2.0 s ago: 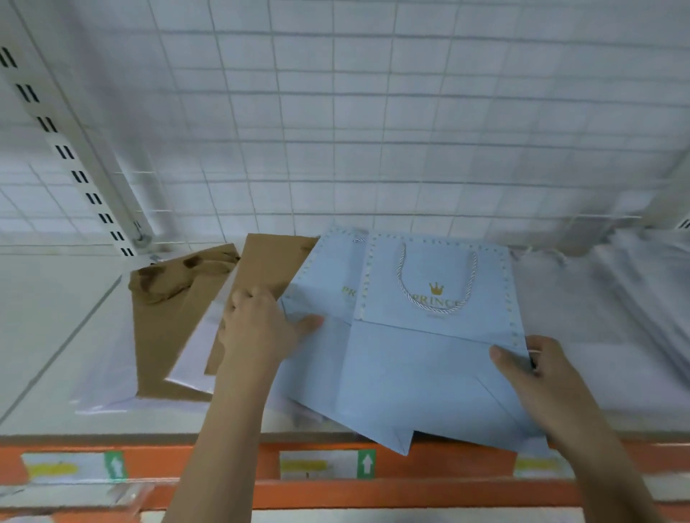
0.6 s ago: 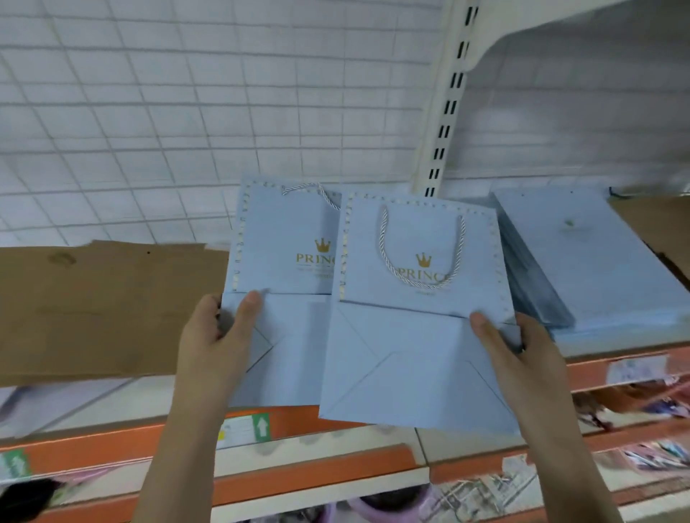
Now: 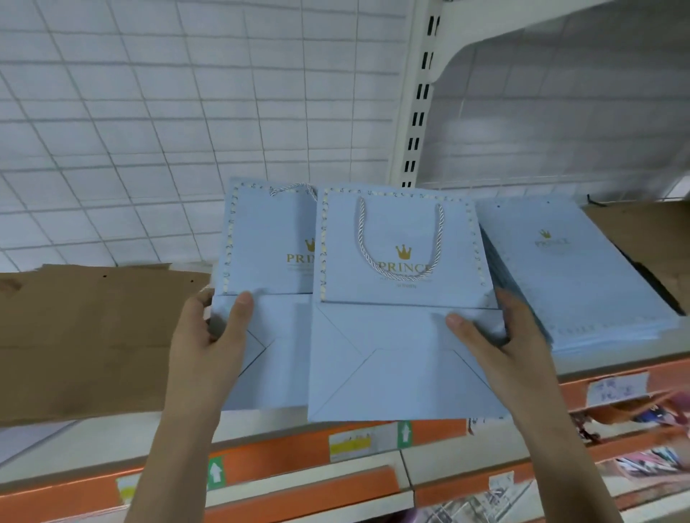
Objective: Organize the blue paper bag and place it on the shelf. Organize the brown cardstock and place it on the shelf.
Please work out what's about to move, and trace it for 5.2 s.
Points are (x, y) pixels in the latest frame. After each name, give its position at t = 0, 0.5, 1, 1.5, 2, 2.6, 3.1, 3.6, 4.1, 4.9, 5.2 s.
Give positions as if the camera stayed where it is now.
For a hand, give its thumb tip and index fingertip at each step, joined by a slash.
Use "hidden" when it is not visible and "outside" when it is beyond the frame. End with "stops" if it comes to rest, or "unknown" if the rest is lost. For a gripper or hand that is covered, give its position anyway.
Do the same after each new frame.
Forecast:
light blue PRINCE paper bag: (404, 305) (597, 260) (584, 261) (594, 263) hidden hidden hidden hidden hidden hidden hidden
light blue PRINCE paper bag: (272, 297) (393, 271) (404, 279) (454, 273) (515, 274) (505, 251) stops
large flat brown cardstock bag: (86, 340) (86, 340) (86, 340) (86, 340) (86, 340) (86, 340) (86, 340) (86, 340) (86, 340) outside outside
left hand: (243, 290)/(233, 288) (402, 272)/(368, 260) (450, 278)/(416, 267) (493, 271)/(481, 262) (548, 274)/(519, 270) (476, 292)/(452, 285) (28, 481)/(22, 471) outside (39, 344)/outside outside outside
right hand: (450, 316)/(477, 282) (645, 266)/(657, 248) (634, 258)/(636, 249) (618, 257)/(616, 243) (642, 271)/(634, 255) (580, 274)/(579, 257) (312, 357)/(314, 332) (135, 371)/(145, 350) (136, 330)/(151, 315) (94, 343)/(122, 334) (84, 358)/(156, 353)

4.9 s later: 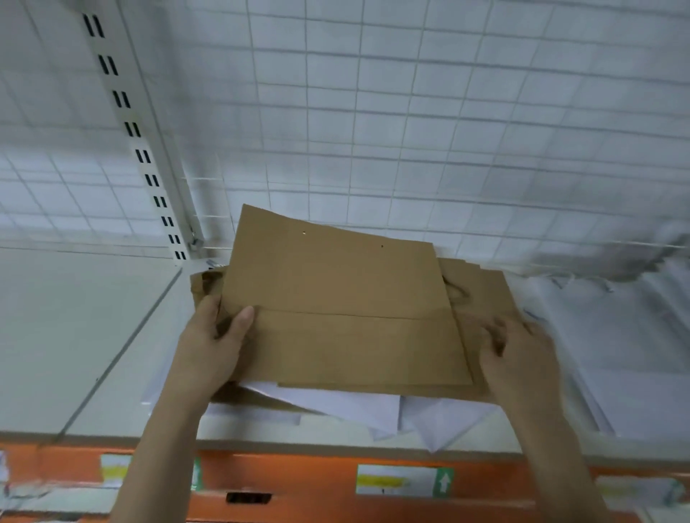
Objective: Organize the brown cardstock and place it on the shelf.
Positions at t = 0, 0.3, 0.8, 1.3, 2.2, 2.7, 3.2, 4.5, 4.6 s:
large flat brown cardstock bag: (345, 307) (354, 321) (355, 316) (495, 321) (631, 328) outside outside outside outside
left hand: (251, 304)/(245, 306) (260, 310)/(255, 318) (260, 309)/(255, 309) (407, 331)/(399, 326) (608, 357)/(627, 354) outside outside outside outside
right hand: (485, 333)/(495, 329) (476, 346)/(526, 353) (477, 340)/(500, 323) outside outside outside outside outside outside

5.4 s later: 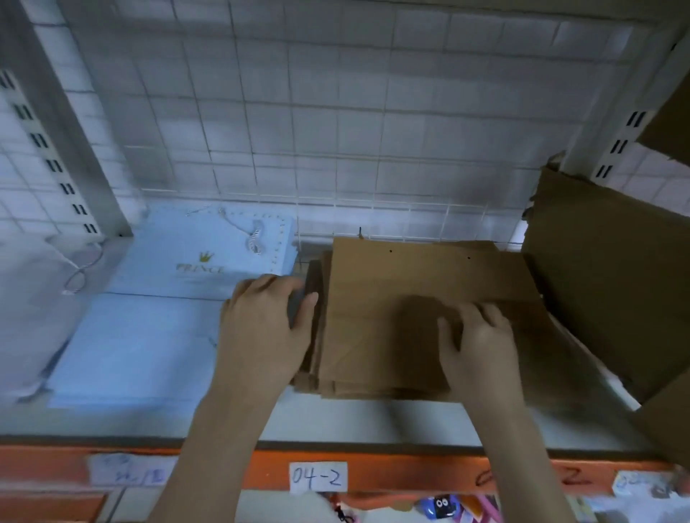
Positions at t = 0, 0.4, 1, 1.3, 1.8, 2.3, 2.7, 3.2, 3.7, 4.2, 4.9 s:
left hand: (310, 294)/(300, 292) outside outside outside outside outside outside outside outside outside outside
right hand: (444, 321)/(452, 306) (97, 345)/(112, 326) outside outside outside outside outside outside outside outside outside

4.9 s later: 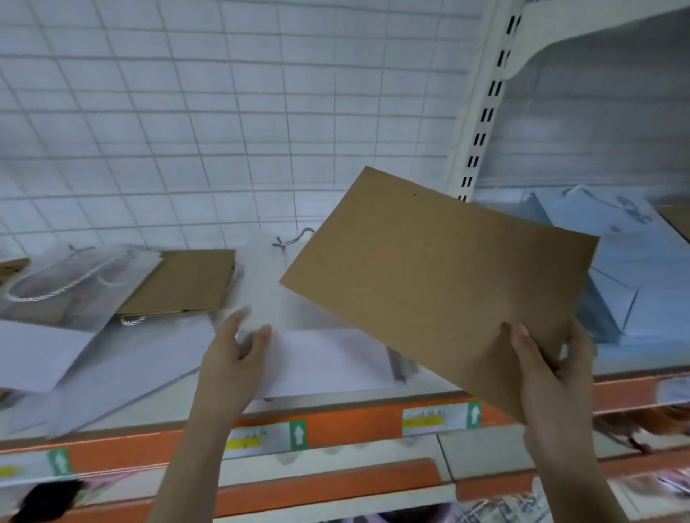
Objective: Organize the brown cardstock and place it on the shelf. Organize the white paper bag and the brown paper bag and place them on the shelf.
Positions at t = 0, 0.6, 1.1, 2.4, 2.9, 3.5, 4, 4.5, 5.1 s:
flat brown cardstock sheet: (447, 280) (431, 271) (558, 249) outside outside outside stops
translucent white gift bag: (302, 329) (324, 313) stops
left hand: (266, 323)/(250, 302) (281, 329)/(261, 329) (453, 306)/(447, 304) outside/(672, 275) outside/(661, 274) (653, 303)/(611, 307) (334, 473)/(317, 471) (40, 429)/(37, 434) outside
right hand: (520, 319)/(551, 300) (505, 290)/(521, 273) (682, 265)/outside outside outside outside (478, 349)/(472, 328) (237, 322)/(235, 308) (131, 312)/(142, 307)

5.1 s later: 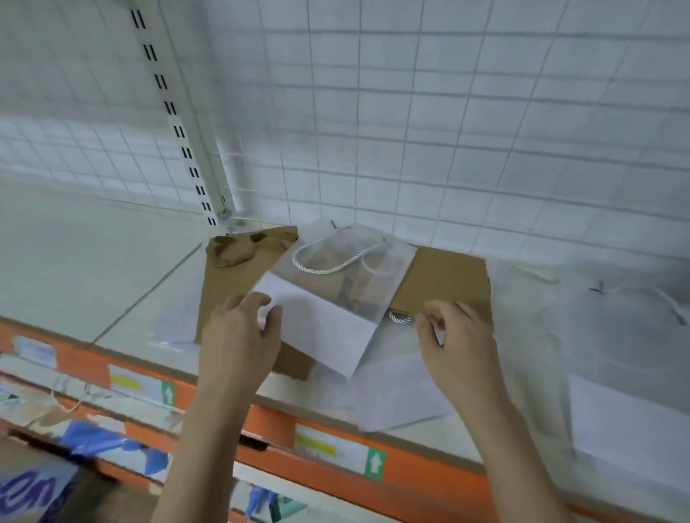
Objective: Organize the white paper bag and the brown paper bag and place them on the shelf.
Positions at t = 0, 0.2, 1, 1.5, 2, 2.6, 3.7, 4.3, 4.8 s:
translucent white gift bag with rope handle: (334, 293) (334, 294) (304, 274) (246, 259) (204, 276) (340, 271) (626, 371) (614, 482) (614, 482)
small brown paper bag with ribbon handles: (286, 350) (286, 350) (286, 350) (286, 350) (267, 289) (443, 333) outside outside outside
left hand: (272, 303)/(265, 294) (266, 282)/(252, 276) (262, 271)/(244, 257) (194, 261)/(186, 250) (140, 281)/(141, 269) (288, 269)/(279, 265) (588, 365)/(539, 333) (624, 373)/(561, 363) (529, 356)/(506, 322)
right hand: (420, 316)/(422, 311) (385, 321)/(386, 316) (383, 315)/(388, 317) (339, 302)/(346, 321) (282, 291)/(308, 286) (515, 342)/(541, 333) outside outside outside

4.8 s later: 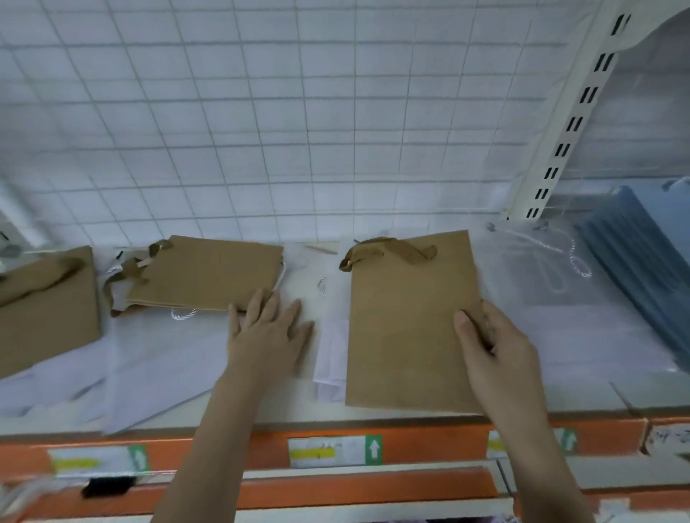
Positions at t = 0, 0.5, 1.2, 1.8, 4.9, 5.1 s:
small brown paper bag with ribbon handles: (413, 324) (357, 323) (382, 320) (385, 319) (260, 322) (265, 322)
frosted white gift bag: (167, 356) (167, 356) (167, 356) (167, 356) (64, 357) (66, 362)
left hand: (308, 318)/(299, 295) (287, 344)/(293, 347) (321, 331)/(300, 294) (299, 348)/(285, 302) (43, 317)/(34, 298) (19, 314)/(53, 307)
right hand: (458, 312)/(452, 309) (399, 312)/(405, 302) (424, 313)/(429, 308) (427, 311)/(430, 308) (297, 311)/(318, 304) (303, 312)/(317, 316)

